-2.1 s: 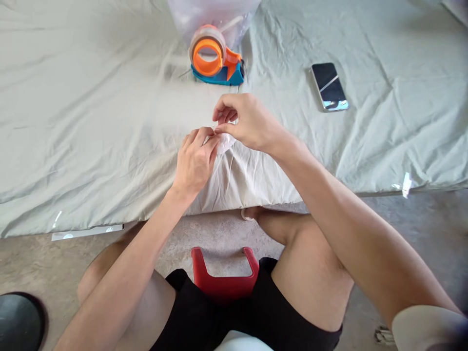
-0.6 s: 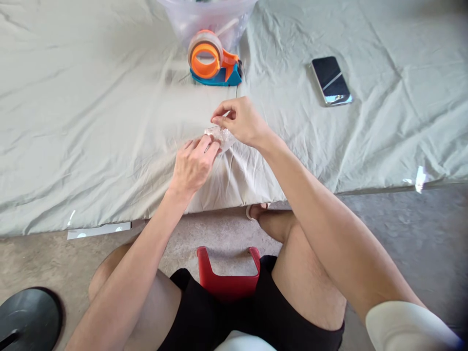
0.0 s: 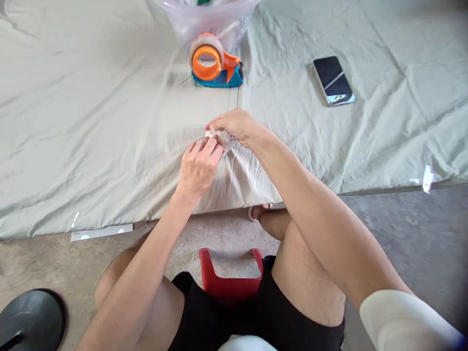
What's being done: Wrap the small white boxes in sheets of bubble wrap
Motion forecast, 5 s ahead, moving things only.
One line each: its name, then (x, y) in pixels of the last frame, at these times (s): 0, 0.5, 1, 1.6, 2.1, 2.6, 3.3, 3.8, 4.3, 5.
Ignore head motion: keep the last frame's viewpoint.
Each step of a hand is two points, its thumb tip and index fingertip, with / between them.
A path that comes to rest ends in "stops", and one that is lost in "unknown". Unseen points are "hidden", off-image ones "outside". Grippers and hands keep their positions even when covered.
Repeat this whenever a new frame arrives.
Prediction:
left hand: (220, 147)/(220, 156) (222, 146)/(219, 157) (223, 146)/(220, 153) (221, 146)/(222, 152) (218, 133)/(217, 143) (216, 139)/(218, 134) (215, 149)/(215, 133) (207, 144)/(205, 144) (202, 143)/(207, 134) (151, 114)/(175, 113)
right hand: (211, 130)/(206, 129) (208, 120)/(213, 127) (214, 108)/(209, 123) (211, 131)/(214, 133) (211, 131)/(213, 134) (241, 118)/(238, 123) (228, 143)/(219, 147) (221, 157)/(219, 142) (225, 140)/(224, 131) (276, 117)/(261, 115)

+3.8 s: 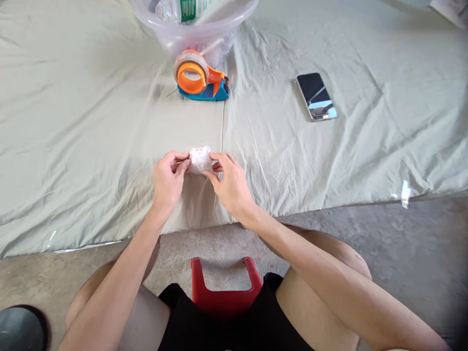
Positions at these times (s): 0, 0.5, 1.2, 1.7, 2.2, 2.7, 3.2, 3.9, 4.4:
small white box in bubble wrap: (200, 160) (200, 160) (203, 159) (203, 159) (201, 159) (202, 166) (202, 172) (202, 173) (203, 168)
left hand: (190, 160)/(189, 159) (185, 158)/(191, 149) (127, 133)/(158, 129) (99, 130)/(132, 122) (187, 153)/(187, 148) (209, 178)/(196, 152) (211, 185)/(209, 161) (210, 185)/(208, 164) (210, 180)/(201, 152)
right hand: (205, 172)/(203, 156) (206, 157)/(207, 146) (257, 134)/(244, 130) (275, 124)/(265, 122) (216, 145)/(212, 135) (206, 155)/(196, 161) (204, 160)/(209, 166) (205, 175)/(207, 176) (209, 174)/(199, 166)

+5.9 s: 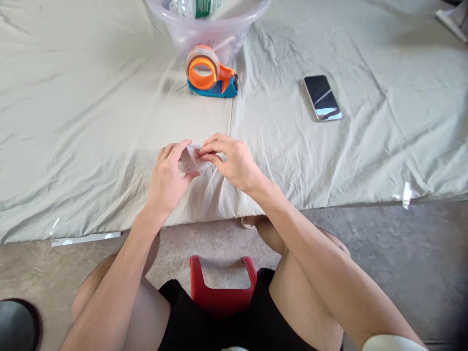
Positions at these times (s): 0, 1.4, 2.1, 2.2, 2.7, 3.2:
left hand: (194, 170)/(193, 143) (199, 170)/(190, 140) (185, 145)/(180, 148) stops
right hand: (204, 155)/(198, 161) (207, 154)/(201, 160) (206, 140)/(206, 147) (204, 137)/(206, 145) (215, 120)/(204, 147) (203, 147)/(210, 152)

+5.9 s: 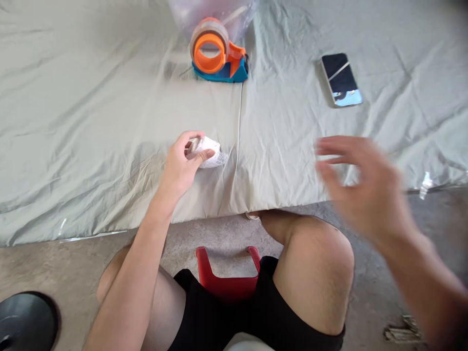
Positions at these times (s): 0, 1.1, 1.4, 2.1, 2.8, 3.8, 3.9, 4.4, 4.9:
small white box in bubble wrap: (208, 152) (205, 160) (202, 158) (202, 162) (201, 159) (208, 166) stops
left hand: (214, 150)/(206, 138) (222, 166)/(202, 149) (218, 161)/(198, 140) (210, 169)/(196, 143) (209, 164)/(197, 140) (209, 173)/(213, 145) (208, 174)/(214, 146) (212, 170)/(213, 139) (218, 172)/(213, 140)

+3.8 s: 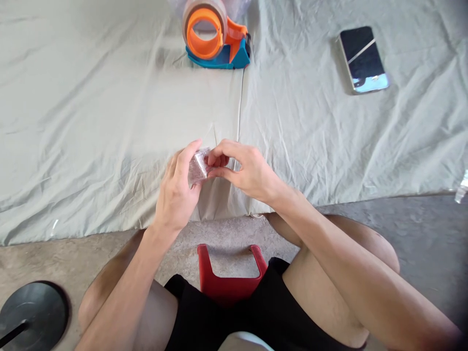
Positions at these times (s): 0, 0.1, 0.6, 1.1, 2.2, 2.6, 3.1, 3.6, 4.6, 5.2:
small white box in bubble wrap: (199, 166) (200, 166) (200, 163) (202, 165) (205, 161) (206, 161) (211, 163) (211, 167) (206, 163) (208, 163)
left hand: (202, 173)/(203, 142) (201, 174)/(204, 143) (205, 170)/(204, 134) (212, 172)/(204, 136) (224, 172)/(201, 132) (229, 175)/(204, 134) (228, 170)/(207, 145) (221, 170)/(208, 146) (213, 172)/(206, 144) (218, 172)/(208, 150)
right hand: (207, 172)/(211, 170) (207, 173)/(214, 172) (208, 168)/(213, 164) (212, 169)/(220, 171) (217, 160)/(215, 158) (214, 161)/(227, 169) (220, 149)/(223, 159) (222, 157)/(220, 163) (207, 166)/(221, 163) (217, 165)/(217, 161)

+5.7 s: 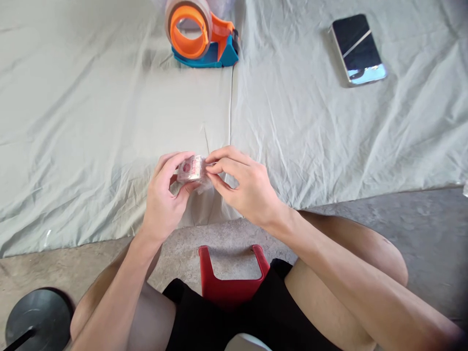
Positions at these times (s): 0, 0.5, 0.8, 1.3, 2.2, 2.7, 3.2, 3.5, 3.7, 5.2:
small white box in bubble wrap: (193, 171) (189, 170) (190, 173) (192, 170) (192, 172) (190, 163) (192, 162) (196, 160) (198, 163) (164, 154)
left hand: (201, 178)/(197, 157) (198, 178)/(191, 156) (198, 179)/(191, 157) (198, 177)/(194, 154) (200, 180)/(198, 157) (192, 181)/(175, 149) (182, 181)/(179, 151) (190, 176)/(179, 140) (218, 182)/(202, 152) (145, 142)/(148, 133)
right hand: (210, 170)/(208, 181) (210, 169)/(206, 178) (210, 167)/(207, 177) (212, 163)/(210, 170) (216, 169)/(211, 178) (225, 142)/(228, 150) (233, 139)/(234, 148) (227, 132)/(236, 150) (221, 139)/(229, 157) (243, 127)/(246, 151)

